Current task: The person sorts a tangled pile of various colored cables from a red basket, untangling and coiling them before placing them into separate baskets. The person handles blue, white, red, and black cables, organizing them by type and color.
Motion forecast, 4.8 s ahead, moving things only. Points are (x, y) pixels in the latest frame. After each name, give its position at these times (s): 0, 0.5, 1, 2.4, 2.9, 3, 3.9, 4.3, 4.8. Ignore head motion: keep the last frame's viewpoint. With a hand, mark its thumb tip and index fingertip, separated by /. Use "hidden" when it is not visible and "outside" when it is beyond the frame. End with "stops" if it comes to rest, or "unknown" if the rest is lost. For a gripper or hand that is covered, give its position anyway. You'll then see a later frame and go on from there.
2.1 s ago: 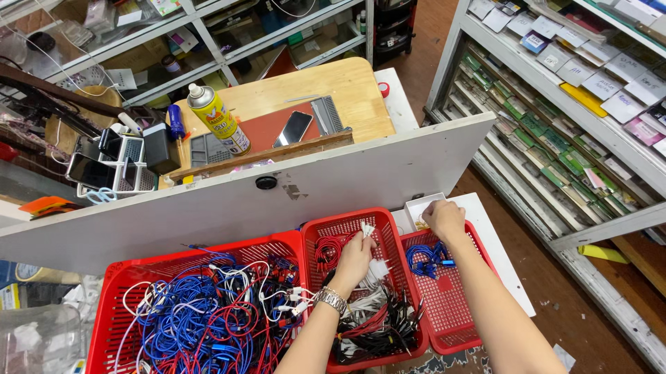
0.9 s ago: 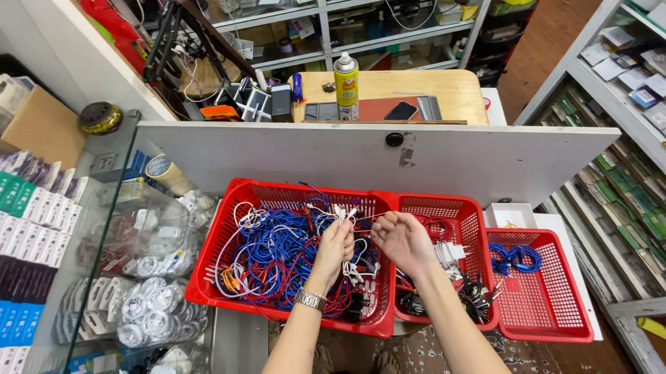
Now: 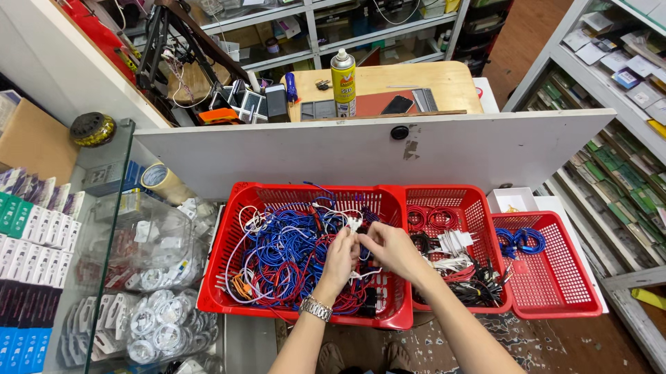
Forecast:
bundle of short white cables: (353, 226) (355, 218) (331, 216) (442, 242) (461, 261) (458, 259) (434, 269) stops
lavender cable: (233, 256) (233, 256) (233, 256) (233, 256) (233, 256) (233, 256) (233, 256) (233, 256) (287, 223)
left hand: (350, 233)/(354, 243) (352, 227)/(360, 232) (329, 222)/(339, 223) (406, 238)/(402, 225) (440, 308)/(440, 271) (439, 304)/(436, 267) (328, 228)/(331, 223) (273, 238)/(275, 220) (298, 222)/(302, 223)
right hand: (362, 239)/(372, 245) (381, 225)/(371, 211) (358, 237)/(359, 209) (466, 251)/(453, 245) (470, 294)/(462, 267) (468, 294)/(459, 267) (381, 227)/(377, 223) (295, 232)/(299, 234) (321, 157)/(316, 174)

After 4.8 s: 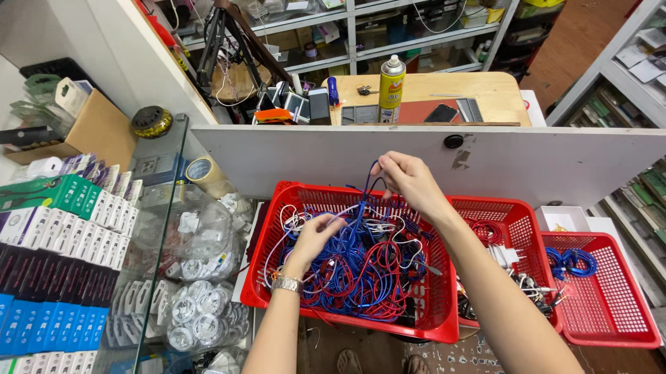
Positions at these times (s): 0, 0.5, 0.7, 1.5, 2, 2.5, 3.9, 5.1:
lavender cable: (323, 223) (331, 190) (334, 181) (354, 213) (360, 225) (354, 207) (334, 236) (318, 216)
left hand: (343, 223)/(345, 224) (325, 182)/(335, 183) (309, 195)/(312, 192) (293, 228)/(296, 239) (352, 223)/(342, 232) (351, 194)/(345, 207) (318, 222)/(323, 230) (320, 194)/(325, 205)
right hand: (380, 160)/(372, 177) (347, 205)/(343, 204) (360, 170)/(352, 173) (402, 197)/(418, 204) (372, 220)/(367, 227) (376, 213)/(370, 226) (343, 239)/(344, 250) (345, 247)/(341, 256)

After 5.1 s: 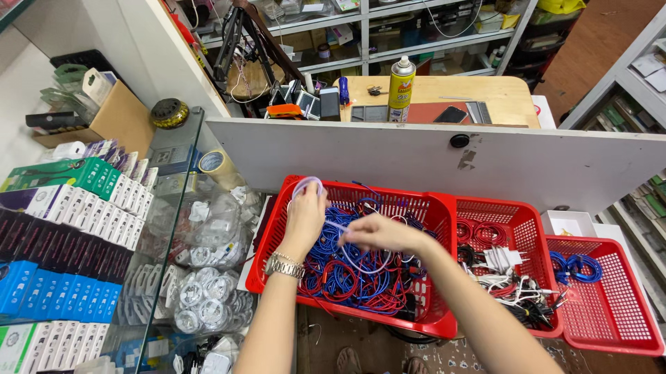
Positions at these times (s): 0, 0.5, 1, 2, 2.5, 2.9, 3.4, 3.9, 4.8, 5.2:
lavender cable: (323, 208) (309, 182) (353, 208) (338, 208) (351, 215) (368, 218) (378, 222) (460, 230) (467, 250) (467, 250)
left hand: (325, 185)/(329, 197) (295, 161)/(304, 160) (334, 195)/(345, 211) (335, 189)/(345, 199) (347, 201)/(353, 214) (352, 198)/(362, 212) (372, 217)/(367, 215) (447, 230)/(448, 218) (470, 227)/(467, 225) (456, 223)/(456, 223)
right hand: (348, 238)/(343, 247) (341, 241)/(332, 252) (389, 179)/(383, 186) (350, 238)/(344, 245) (356, 222)/(356, 217) (365, 217)/(366, 209) (379, 227)/(385, 223) (472, 234)/(467, 221) (463, 243)/(461, 238) (467, 240)/(462, 234)

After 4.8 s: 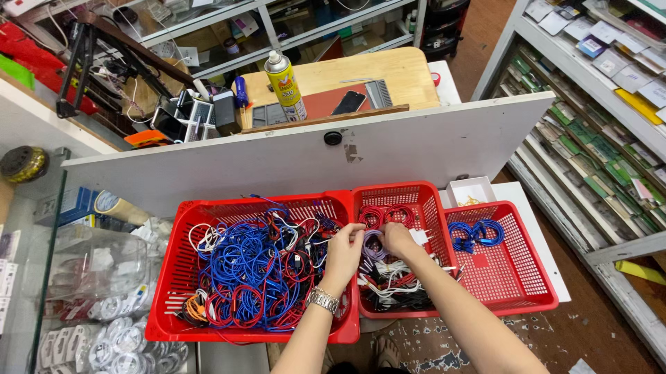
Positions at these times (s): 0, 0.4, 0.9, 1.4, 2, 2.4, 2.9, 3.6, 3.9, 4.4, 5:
red multi-head cable: hidden hidden (239, 309) (219, 306) (191, 234) (179, 266) (152, 224) (201, 235) (219, 234) (191, 223) (225, 241)
left hand: (361, 231)/(362, 227) (348, 229)/(351, 227) (297, 238)/(301, 236) (194, 274)/(200, 269) (187, 248)/(197, 256) (143, 232)/(154, 237) (194, 244)/(171, 217) (170, 234)/(179, 240) (229, 226)/(238, 240) (101, 222)/(120, 217) (224, 236)/(238, 240)
right hand: (380, 236)/(379, 230) (384, 232)/(379, 226) (293, 232)/(295, 227) (239, 288)/(234, 285) (215, 221)/(225, 230) (216, 279)/(222, 269) (182, 222)/(197, 237) (264, 219)/(270, 234) (228, 226)/(240, 238) (277, 231)/(289, 241) (254, 241)/(246, 211)

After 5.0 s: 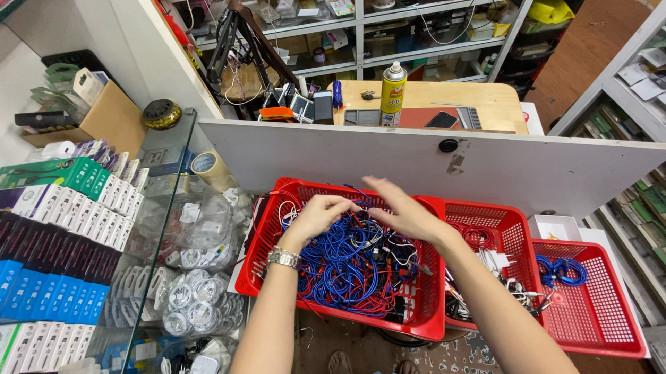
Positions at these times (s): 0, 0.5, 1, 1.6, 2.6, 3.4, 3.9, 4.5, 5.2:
red multi-head cable: (354, 208) (356, 214) (366, 201) (323, 220) (347, 221) (345, 205) (334, 204) (340, 229) (322, 207)
left hand: (348, 204)/(355, 213) (350, 216)/(349, 218) (341, 218)/(340, 228) (323, 205)/(326, 213) (322, 198)/(332, 210) (321, 204)/(310, 201) (291, 214)/(290, 212) (332, 223)/(328, 237) (327, 207)/(319, 203)
right hand: (374, 215)/(368, 187) (363, 220)/(357, 211) (395, 190)/(391, 190) (329, 264)/(325, 275) (365, 220)/(359, 227) (391, 217)/(383, 217) (399, 212)/(385, 215) (367, 224)/(363, 234) (373, 229)/(367, 228)

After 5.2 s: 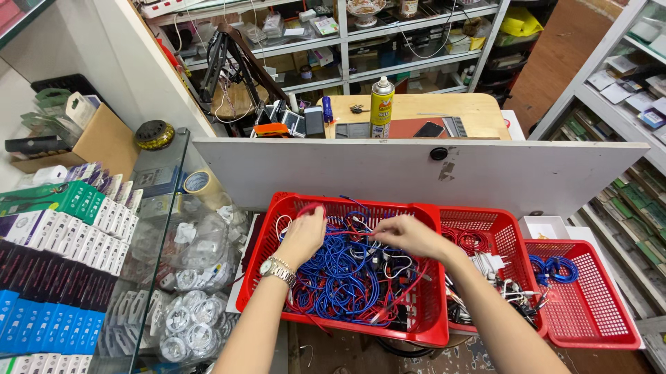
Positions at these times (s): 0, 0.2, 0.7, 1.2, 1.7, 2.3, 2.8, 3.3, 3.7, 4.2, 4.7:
red multi-head cable: (323, 218) (357, 236) (320, 202) (363, 234) (362, 230) (386, 228) (378, 215) (365, 212) (409, 224) (485, 232) (471, 233)
left hand: (327, 219)/(319, 215) (345, 243)/(337, 261) (330, 198)/(330, 197) (346, 217)/(353, 229) (349, 221)/(354, 228) (373, 222)/(379, 229) (380, 216)/(376, 222) (357, 212)/(363, 214) (403, 230)/(405, 229) (473, 230)/(466, 212) (470, 238)/(461, 227)
right hand: (374, 238)/(369, 237) (392, 221)/(388, 217) (338, 258)/(334, 265) (377, 223)/(363, 229) (386, 231)/(382, 229) (403, 230)/(385, 231) (375, 238)/(382, 228) (383, 235)/(378, 235) (416, 236)/(411, 235) (496, 231)/(498, 226) (482, 235)/(478, 228)

